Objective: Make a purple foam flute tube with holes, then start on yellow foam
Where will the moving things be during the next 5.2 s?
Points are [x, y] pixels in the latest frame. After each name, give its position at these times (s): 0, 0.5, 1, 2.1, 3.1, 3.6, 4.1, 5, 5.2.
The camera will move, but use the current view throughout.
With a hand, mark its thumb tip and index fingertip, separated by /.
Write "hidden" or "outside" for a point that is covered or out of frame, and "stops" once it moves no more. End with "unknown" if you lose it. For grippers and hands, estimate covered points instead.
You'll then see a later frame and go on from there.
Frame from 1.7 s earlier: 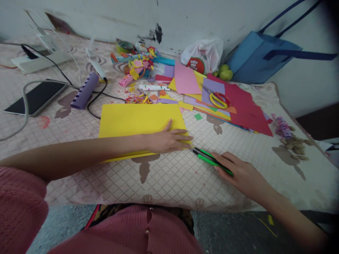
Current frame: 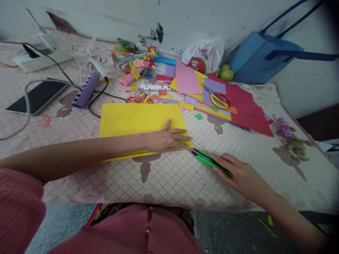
green and black utility knife: [211, 161] [211, 161] [211, 161] [210, 161] [209, 162] [207, 161] [207, 162] [204, 163] [204, 162]
right hand: [216, 169]/[209, 157] [215, 169]/[209, 156] [215, 168]/[209, 156] [214, 169]/[208, 156] [213, 171]/[207, 157] [211, 169]/[205, 156] [211, 170]/[205, 156] [208, 171]/[203, 157] [208, 172]/[203, 158]

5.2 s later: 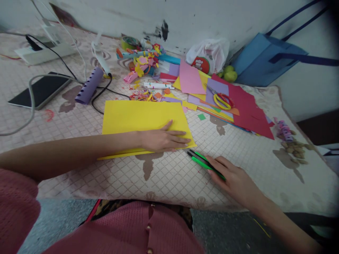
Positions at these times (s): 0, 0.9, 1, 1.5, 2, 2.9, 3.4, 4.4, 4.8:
left hand: [175, 151]/[190, 151] [168, 153]/[182, 155] [169, 153]/[183, 153] [169, 151]/[185, 151] [169, 151]/[187, 151] [173, 151]/[188, 149] [175, 151]/[188, 145] [182, 146]/[181, 146] [183, 145]/[183, 143]

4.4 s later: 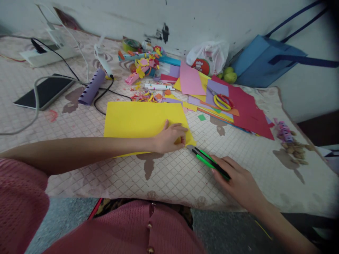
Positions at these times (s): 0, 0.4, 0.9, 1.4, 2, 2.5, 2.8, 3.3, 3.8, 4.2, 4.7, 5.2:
green and black utility knife: [210, 162] [204, 161] [202, 161] [202, 160] [202, 161] [202, 161] [202, 161] [202, 162] [201, 161] stops
left hand: [182, 146]/[181, 146] [184, 145]/[183, 143] [169, 150]/[184, 149] [169, 150]/[184, 149] [170, 150]/[184, 150] [174, 151]/[188, 151] [173, 152]/[188, 149] stops
right hand: [214, 170]/[209, 156] [209, 169]/[205, 156] [206, 168]/[202, 155] [207, 168]/[201, 156] [207, 169]/[201, 156] [207, 169]/[202, 156] [206, 169]/[202, 155] [207, 170]/[201, 157] [206, 170]/[200, 157] [205, 169]/[200, 156] stops

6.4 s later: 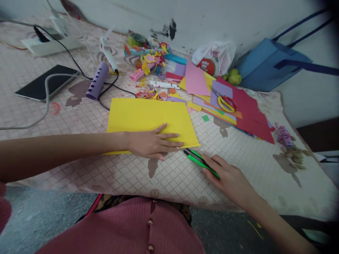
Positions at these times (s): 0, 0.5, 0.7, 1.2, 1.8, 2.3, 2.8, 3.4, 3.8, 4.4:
left hand: [165, 160]/[183, 153] [166, 151]/[181, 150] [166, 151]/[181, 151] [165, 151]/[180, 151] [165, 150]/[180, 149] [166, 152]/[181, 150] stops

